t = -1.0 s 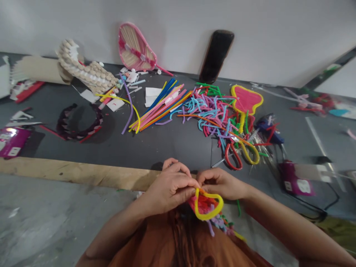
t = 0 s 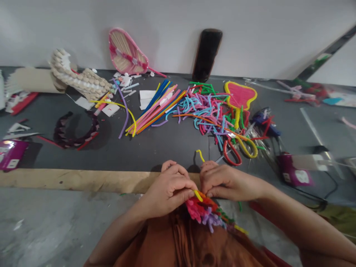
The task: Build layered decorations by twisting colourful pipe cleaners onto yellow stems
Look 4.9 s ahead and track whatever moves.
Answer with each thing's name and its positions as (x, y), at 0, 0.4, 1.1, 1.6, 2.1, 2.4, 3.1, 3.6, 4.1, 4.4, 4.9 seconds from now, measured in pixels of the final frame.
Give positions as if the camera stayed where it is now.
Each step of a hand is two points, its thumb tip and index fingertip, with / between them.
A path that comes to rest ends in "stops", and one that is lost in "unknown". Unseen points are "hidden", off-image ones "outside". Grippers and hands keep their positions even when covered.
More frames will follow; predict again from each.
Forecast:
multicoloured layered pipe cleaner decoration: (207, 214) (207, 214) (206, 210) (209, 213) (208, 209) (200, 208) (199, 210) (195, 208) (191, 200) (193, 199) (197, 204)
yellow pipe cleaner: (202, 160) (208, 156) (213, 160) (214, 159) (237, 158) (236, 163) (238, 164) (247, 163) (213, 162) (214, 165) (210, 202)
left hand: (196, 190)/(197, 194) (197, 190)/(197, 194) (193, 188)/(194, 191) (197, 190)/(195, 194) (195, 188)/(192, 192) (192, 187)/(191, 190) (195, 184)/(195, 189) (197, 184)/(193, 188) (191, 164)/(192, 172) (188, 183)/(197, 175) (196, 186)/(195, 191)
right hand: (205, 197)/(205, 200) (195, 182)/(195, 187) (202, 190)/(204, 196) (196, 186)/(196, 192) (202, 180)/(203, 186) (208, 193)/(202, 197) (207, 190)/(201, 190) (207, 192)/(201, 187) (223, 154)/(217, 152) (222, 156)/(214, 155) (226, 211)/(215, 208)

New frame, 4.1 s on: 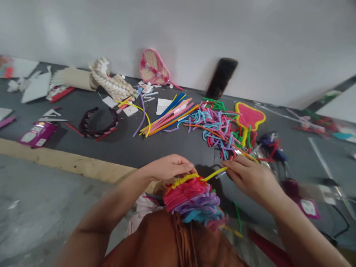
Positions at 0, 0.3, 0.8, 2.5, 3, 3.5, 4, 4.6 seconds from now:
multicoloured layered pipe cleaner decoration: (193, 203) (195, 203) (199, 208) (184, 181) (183, 182) (187, 187) (182, 172) (182, 171)
yellow pipe cleaner: (218, 172) (219, 175) (213, 205) hidden (201, 156) (213, 162) (202, 156) (192, 147)
left hand: (197, 169)/(197, 178) (192, 186)/(201, 182) (200, 191)/(198, 196) unknown
right hand: (228, 166)/(223, 163) (227, 168)/(220, 166) (228, 216)/(217, 212) (187, 173)/(182, 158) (215, 158)/(208, 143) (223, 159)/(215, 156) (202, 166)/(190, 157) (189, 170)/(186, 155)

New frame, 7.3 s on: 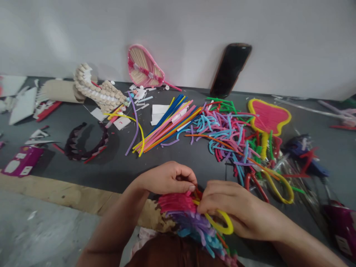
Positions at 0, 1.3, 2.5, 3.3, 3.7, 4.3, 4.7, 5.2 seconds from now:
multicoloured layered pipe cleaner decoration: (189, 220) (195, 220) (206, 241) (203, 226) (203, 228) (201, 224) (202, 219) (203, 223)
yellow pipe cleaner: (225, 230) (227, 203) (218, 251) (257, 234) (245, 229) (246, 233) (246, 227) (238, 224)
left hand: (196, 191)/(193, 192) (194, 195)/(193, 195) (195, 216)/(194, 215) (195, 196)/(196, 199) (197, 201)/(198, 203) (198, 196)/(198, 196) (197, 196)/(198, 193) (198, 197)/(198, 196)
right hand: (212, 212)/(200, 218) (204, 203)/(196, 198) (193, 214)/(190, 217) (214, 192)/(206, 190) (205, 199)/(201, 206) (208, 195)/(197, 192) (209, 191)/(202, 197) (209, 178)/(205, 185)

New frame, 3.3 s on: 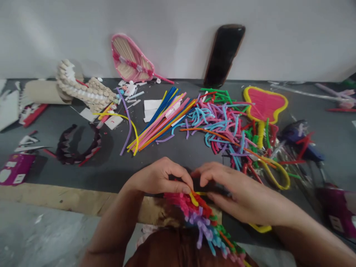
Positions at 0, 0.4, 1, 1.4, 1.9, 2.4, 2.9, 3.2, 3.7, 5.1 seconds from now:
multicoloured layered pipe cleaner decoration: (200, 221) (200, 222) (198, 218) (200, 213) (200, 217) (200, 215) (202, 215) (202, 215) (202, 218) (202, 219)
yellow pipe cleaner: (253, 225) (242, 221) (242, 223) (243, 218) (234, 216) (234, 215) (232, 215) (231, 213) (225, 212) (221, 237)
left hand: (191, 192)/(192, 194) (193, 196)/(194, 198) (194, 192)/(195, 191) (193, 192)/(195, 188) (195, 192)/(195, 190) (189, 189)/(194, 185) (191, 192)/(198, 181) (196, 191)/(194, 184) (196, 190)/(193, 190) (195, 186)/(196, 187)
right hand: (210, 187)/(202, 185) (201, 193)/(197, 201) (205, 189)/(193, 187) (205, 185)/(199, 191) (205, 173)/(201, 179) (205, 177)/(202, 183) (205, 177)/(202, 182) (207, 175)/(204, 180) (204, 174)/(203, 181) (208, 194)/(201, 193)

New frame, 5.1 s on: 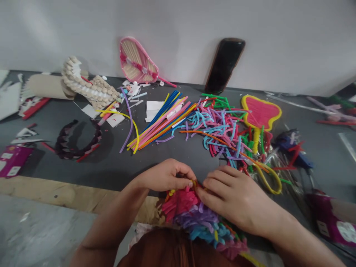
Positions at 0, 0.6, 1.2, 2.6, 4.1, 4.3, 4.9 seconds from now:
multicoloured layered pipe cleaner decoration: (197, 217) (199, 217) (199, 218) (198, 222) (203, 224) (205, 226) (206, 226)
yellow pipe cleaner: (216, 234) (198, 187) (196, 187) (200, 222) (205, 213) (205, 217) (213, 215)
left hand: (193, 186)/(193, 188) (191, 192)/(196, 186) (194, 188)/(193, 187) (192, 190)/(193, 190) (194, 193)/(197, 194) (194, 194)/(196, 195) (196, 197)/(196, 197)
right hand: (205, 193)/(198, 193) (207, 185)/(200, 186) (207, 196)/(200, 195) (215, 208)/(204, 221) (194, 197)/(192, 195) (194, 201)/(191, 200) (199, 198)/(194, 201)

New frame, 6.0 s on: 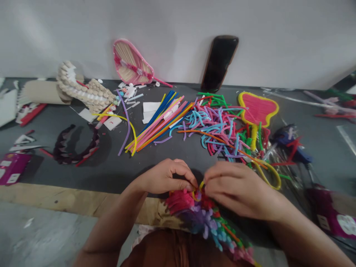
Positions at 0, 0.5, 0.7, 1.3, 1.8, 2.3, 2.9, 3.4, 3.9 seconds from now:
multicoloured layered pipe cleaner decoration: (203, 221) (198, 220) (202, 219) (203, 225) (204, 231) (204, 230) (205, 225) (202, 234) (202, 232)
yellow pipe cleaner: (202, 184) (197, 191) (197, 188) (195, 204) (198, 192) (198, 195) (202, 170) (204, 175) (213, 174)
left hand: (195, 189)/(196, 191) (194, 189)/(196, 191) (193, 194)/(196, 194) (191, 199)/(196, 199) (192, 202)/(196, 203) (193, 201)/(196, 198) (189, 201)/(191, 199) (189, 202)/(191, 201) (190, 204)/(190, 199)
right hand: (208, 187)/(205, 189) (204, 194)/(203, 196) (203, 191)/(202, 195) (204, 205)/(199, 204) (203, 191)/(201, 195) (199, 186)/(200, 190) (203, 197)/(198, 200) (192, 220)/(199, 218) (205, 204)/(200, 199)

